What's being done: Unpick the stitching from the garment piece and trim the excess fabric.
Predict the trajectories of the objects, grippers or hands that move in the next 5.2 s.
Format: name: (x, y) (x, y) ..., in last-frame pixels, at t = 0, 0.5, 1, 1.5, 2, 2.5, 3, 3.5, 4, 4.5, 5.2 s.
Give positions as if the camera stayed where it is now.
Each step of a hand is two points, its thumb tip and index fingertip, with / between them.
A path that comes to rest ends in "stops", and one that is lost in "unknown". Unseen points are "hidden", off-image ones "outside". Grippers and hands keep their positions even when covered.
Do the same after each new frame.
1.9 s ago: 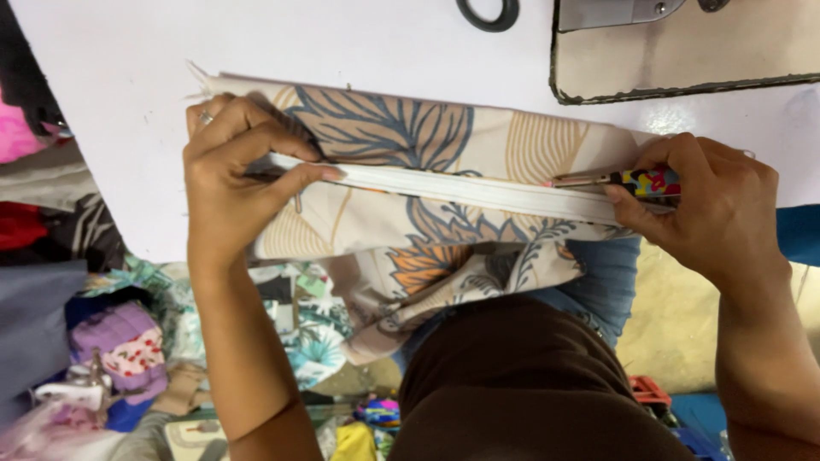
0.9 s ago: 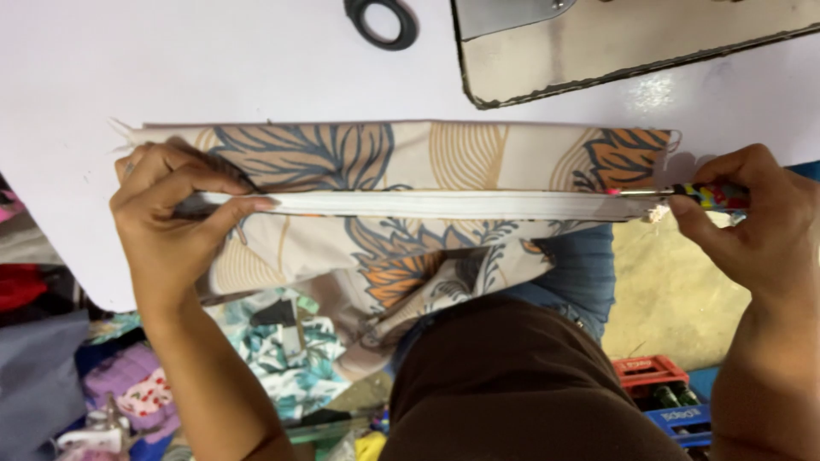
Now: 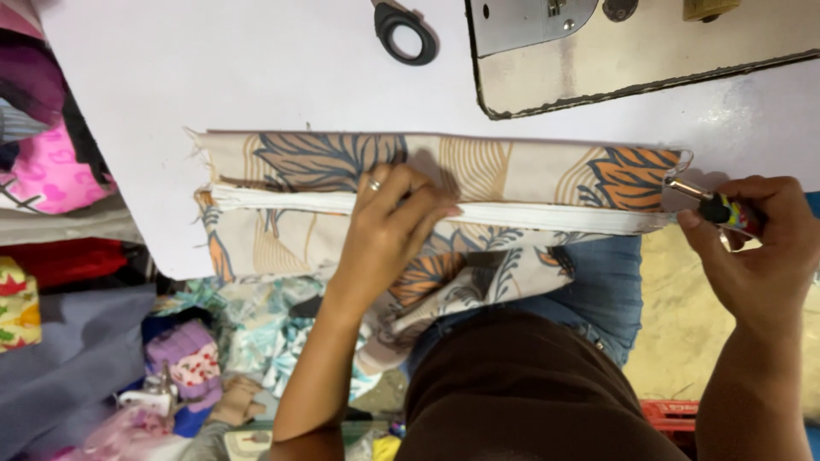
leaf-print fabric piece with white zipper: (442, 233) (411, 216) (408, 215) (397, 217) (384, 221) (378, 224) (378, 223) (381, 221) (382, 219) (403, 233) (373, 223)
multicolored long-nozzle lighter: (717, 209) (706, 203) (698, 204) (718, 199) (686, 192) (638, 187) (665, 188) (732, 197) (814, 196) (600, 204) (469, 213)
left hand: (456, 206)/(451, 195) (504, 195)/(487, 182) (547, 197)/(526, 189) (540, 197)/(508, 188) (507, 193)/(497, 187) (505, 200)/(476, 170) (503, 199)/(473, 168) (508, 201)/(472, 171) (508, 198)/(482, 179) (323, 202)/(313, 152) (294, 158)/(272, 96)
right hand: (687, 212)/(728, 195) (683, 214)/(706, 191) (670, 213)/(731, 183) (687, 212)/(777, 170) (661, 204)/(738, 163) (619, 199)/(674, 152) (643, 202)/(716, 156) (702, 211)/(785, 167) (794, 211)/outside (593, 196)/(593, 185) (496, 201)/(479, 176)

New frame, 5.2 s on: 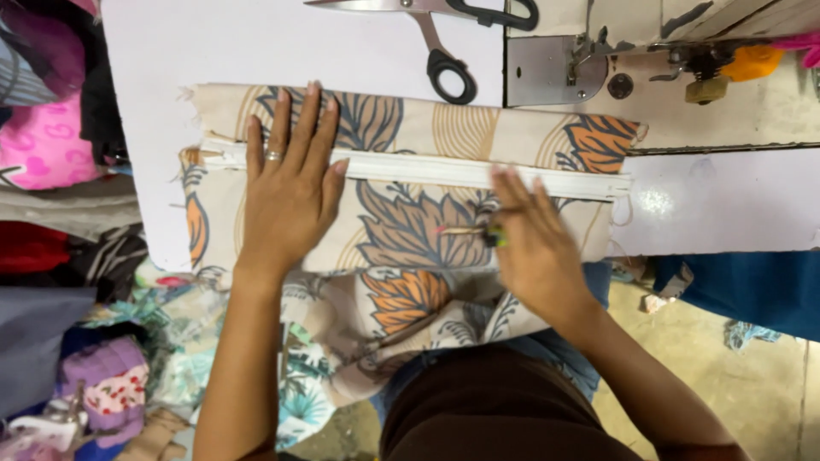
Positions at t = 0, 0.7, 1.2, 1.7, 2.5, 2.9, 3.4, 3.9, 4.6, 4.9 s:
leaf-print fabric piece with white zipper: (404, 230) (445, 251) (417, 248) (427, 331) (443, 395) (507, 219) (461, 211) (446, 217) (443, 215) (444, 206)
multicolored long-nozzle lighter: (489, 234) (609, 274) (592, 295) (593, 318) (504, 259) (452, 225) (427, 246) (426, 259) (422, 253) (431, 256)
left hand: (343, 160)/(335, 103) (548, 165)/(568, 113) (498, 208)/(519, 143) (532, 284)/(577, 249) (123, 348)/outside (314, 188)/(306, 160) (319, 189)/(320, 162) (326, 199)/(333, 174) (302, 223)/(312, 167) (315, 220)/(309, 175)
right hand: (513, 227)/(504, 203) (630, 272)/(571, 278) (564, 288)/(573, 316) (579, 288)/(552, 295) outside (421, 225)/(422, 202) (438, 232)/(398, 248) (430, 243)/(426, 290) (428, 244)/(418, 277) (434, 245)/(428, 288)

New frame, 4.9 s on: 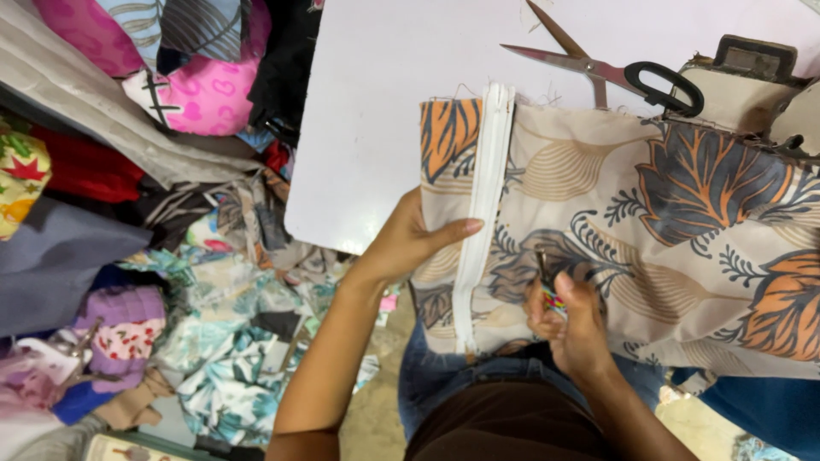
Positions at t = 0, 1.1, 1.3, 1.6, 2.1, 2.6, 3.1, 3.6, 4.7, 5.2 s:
leaf-print fabric piece with white zipper: (621, 243) (613, 238) (614, 239) (621, 228) (634, 228) (663, 249) (668, 253) (621, 231) (578, 227) (566, 222)
multicolored long-nozzle lighter: (550, 287) (567, 256) (561, 272) (570, 241) (574, 237) (580, 216) (591, 187) (576, 241) (565, 273) (561, 272)
left hand: (480, 225)/(480, 183) (487, 233)/(486, 198) (487, 234)/(486, 196) (490, 238)/(489, 200) (490, 242)/(490, 203) (487, 245)/(487, 207) (487, 247)/(487, 208) (479, 239)/(485, 202) (478, 226)/(486, 190) (477, 205)/(485, 169)
right hand: (561, 277)/(535, 316) (556, 257)/(568, 269) (550, 270)/(565, 279) (560, 244)/(572, 257) (562, 235)/(576, 250) (568, 214)/(583, 236) (583, 184)/(594, 211) (564, 241)/(592, 266) (552, 274)/(591, 296) (550, 273)/(584, 295)

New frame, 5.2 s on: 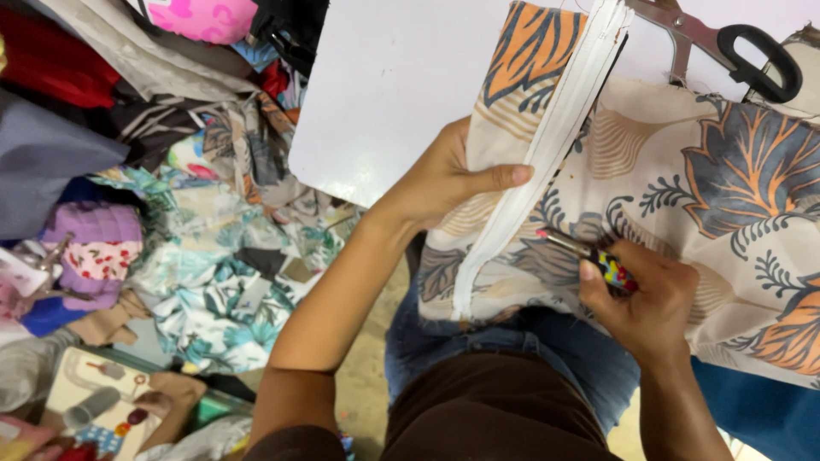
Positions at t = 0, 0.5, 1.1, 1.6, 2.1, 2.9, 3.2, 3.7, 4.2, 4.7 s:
leaf-print fabric piece with white zipper: (634, 211) (668, 191) (702, 198) (693, 207) (693, 205) (708, 182) (700, 195) (694, 197) (688, 196) (681, 191)
multicolored long-nozzle lighter: (600, 261) (664, 194) (638, 216) (621, 231) (627, 227) (650, 191) (633, 213) (622, 224) (615, 229) (608, 230)
left hand: (529, 177)/(544, 134) (579, 97)/(573, 39) (567, 146)/(557, 151) (568, 172)/(569, 167) (567, 175)/(567, 173) (569, 176)/(573, 183) (568, 173)/(569, 185) (568, 172)/(568, 187) (568, 169)/(569, 182) (565, 167)/(570, 177)
right hand: (588, 261)/(619, 289) (679, 204)/(625, 215) (635, 214)/(623, 239) (612, 233)/(623, 253) (618, 225)/(628, 250) (644, 188)/(665, 233) (628, 211)/(645, 253) (613, 225)/(640, 261) (604, 231)/(626, 257) (598, 234)/(620, 255)

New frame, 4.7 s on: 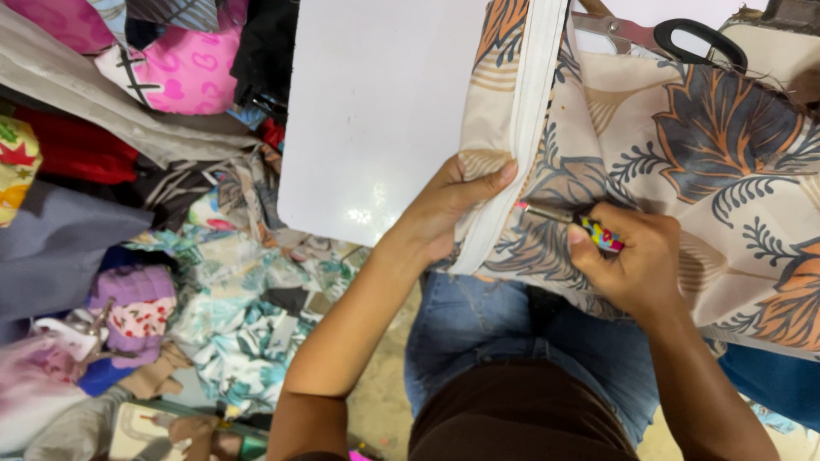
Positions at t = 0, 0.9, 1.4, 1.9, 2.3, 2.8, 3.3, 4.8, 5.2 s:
leaf-print fabric piece with white zipper: (628, 179) (630, 138) (643, 163) (632, 173) (629, 175) (629, 173) (622, 173) (619, 173) (615, 165)
multicolored long-nozzle lighter: (580, 224) (606, 145) (607, 203) (586, 231) (586, 221) (586, 224) (587, 228) (577, 244) (648, 172)
left hand: (515, 173)/(525, 181) (479, 193)/(480, 157) (509, 188)/(517, 176) (509, 195)/(519, 174) (510, 196)/(521, 174) (509, 195)/(520, 174) (508, 193)/(518, 170) (507, 192)/(519, 169) (518, 157)/(524, 137)
right hand: (570, 230)/(597, 247) (607, 151)/(589, 183) (598, 200)/(609, 222) (578, 234)/(607, 257) (577, 225)/(603, 248) (576, 227)/(605, 249) (578, 233)/(600, 245) (567, 246)/(593, 251) (642, 185)/(620, 204)

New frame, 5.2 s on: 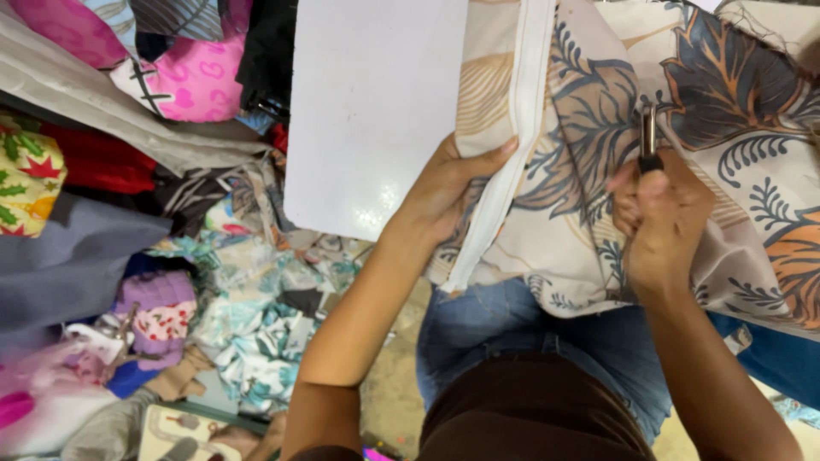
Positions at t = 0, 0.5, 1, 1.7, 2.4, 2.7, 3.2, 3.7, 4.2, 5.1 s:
leaf-print fabric piece with white zipper: (615, 154) (691, 166) (687, 163) (597, 178) (684, 163) (673, 164) (685, 168) (639, 156) (635, 162) (632, 160)
multicolored long-nozzle lighter: (650, 160) (605, 93) (601, 94) (598, 126) (609, 135) (594, 134) (590, 144) (590, 212) (611, 214) (601, 216)
left hand: (516, 151)/(523, 130) (454, 122)/(426, 91) (482, 120)/(471, 113) (500, 88)/(495, 104) (529, 124)/(530, 127) (526, 127)/(527, 110) (543, 150)/(537, 113) (531, 153)/(541, 139) (534, 159)/(550, 144) (532, 159)/(546, 146)
right hand: (643, 173)/(623, 194) (565, 107)/(602, 94) (579, 102)/(600, 96) (602, 132)/(588, 146) (584, 147)/(560, 144) (541, 157)/(549, 152) (539, 163)/(556, 157) (577, 223)/(550, 196) (603, 210)/(625, 252) (597, 212)/(628, 250)

